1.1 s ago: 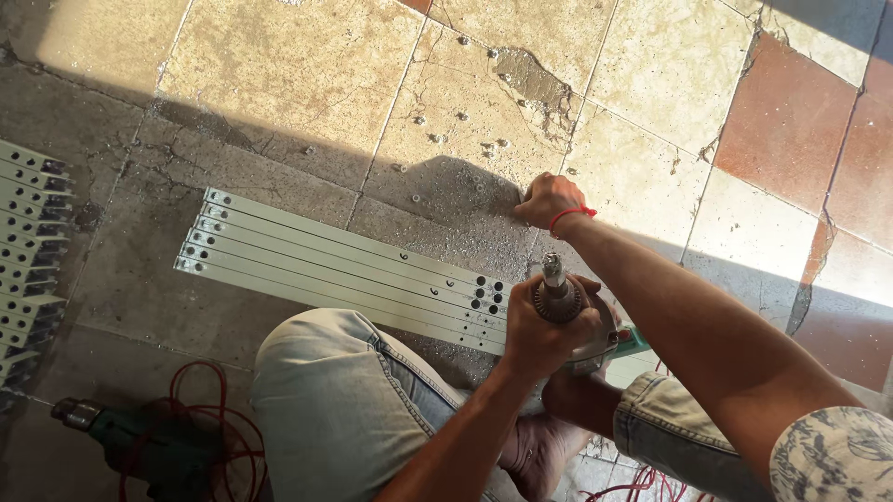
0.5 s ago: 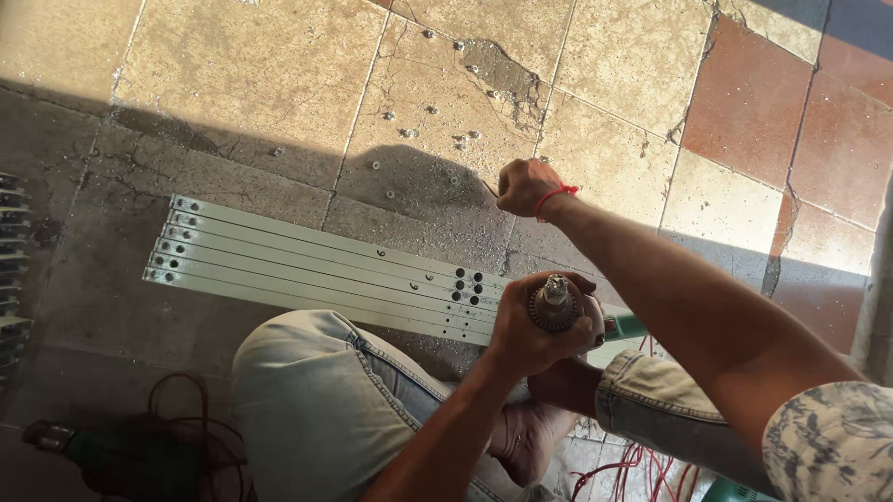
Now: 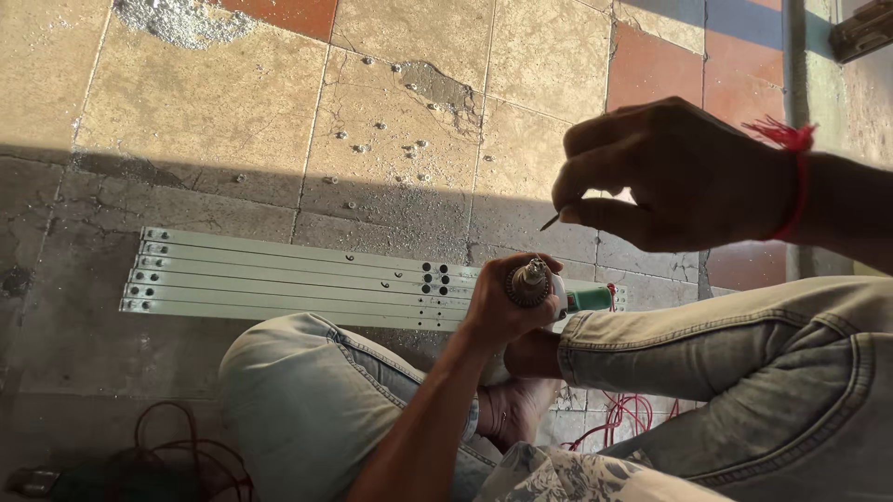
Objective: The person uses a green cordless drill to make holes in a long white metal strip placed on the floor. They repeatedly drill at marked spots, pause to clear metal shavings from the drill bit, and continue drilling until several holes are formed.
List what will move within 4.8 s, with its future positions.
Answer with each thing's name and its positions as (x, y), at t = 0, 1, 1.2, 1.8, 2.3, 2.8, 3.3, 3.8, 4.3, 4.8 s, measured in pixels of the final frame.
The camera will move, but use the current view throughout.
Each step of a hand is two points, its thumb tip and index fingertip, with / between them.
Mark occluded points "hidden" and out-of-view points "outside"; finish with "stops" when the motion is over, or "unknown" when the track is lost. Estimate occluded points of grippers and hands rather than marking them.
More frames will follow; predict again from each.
green drill with silver head: (540, 290) (540, 299) (539, 299) (544, 317) (542, 293) (540, 290) (530, 284) (530, 289) (530, 283) (523, 277)
thin metal nail: (553, 220) (544, 270) (541, 270) (573, 314) (549, 236) (547, 256) (528, 241) (538, 241) (548, 241) (533, 219)
left hand: (551, 304)/(552, 278) (553, 312)/(549, 294) (552, 312)/(547, 297) (559, 333)/(556, 304) (555, 306)/(556, 274) (555, 302)/(551, 281) (547, 291)/(541, 279) (545, 295)/(539, 284) (546, 291)/(542, 281) (551, 285)/(544, 271)
right hand: (567, 217)/(569, 210) (560, 267)/(557, 268) (547, 262)/(547, 269) (576, 309)/(563, 311) (556, 228)/(549, 229) (561, 249)/(562, 247) (541, 237)/(533, 235) (523, 253)/(509, 259) (561, 229)/(549, 231) (553, 261)/(543, 244)

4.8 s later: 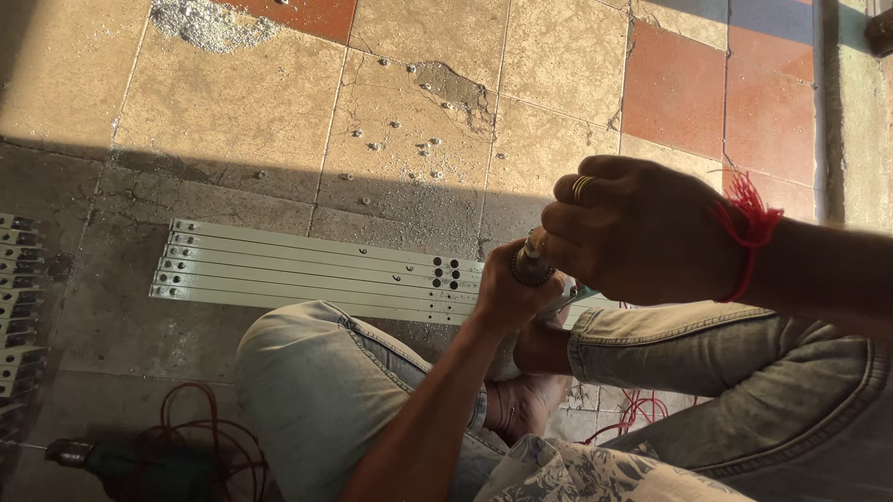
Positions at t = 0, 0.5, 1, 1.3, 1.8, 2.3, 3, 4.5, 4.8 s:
green drill with silver head: (533, 272) (540, 267) (546, 281) (543, 277) (540, 270) (538, 275) (544, 283) (534, 284) (540, 289)
thin metal nail: (539, 211) (528, 194) (545, 241) (541, 228) (530, 211) (531, 188) (543, 242) hidden (528, 257)
left hand: (560, 280)/(554, 266) (555, 256)/(538, 245) (563, 283)/(555, 258) (563, 274)/(551, 253) (565, 261)/(543, 250) (554, 248)/(532, 243) (567, 287)/(557, 273) (557, 297)/(552, 281) (551, 301)/(546, 291)
right hand: (557, 252)/(547, 235) (543, 208)/(540, 195) (563, 237)/(565, 237) (560, 223)/(563, 224) (559, 228)/(563, 209) (551, 196)/(547, 202) (555, 245)/(553, 233) (564, 269)/(564, 256) (546, 250)/(544, 254)

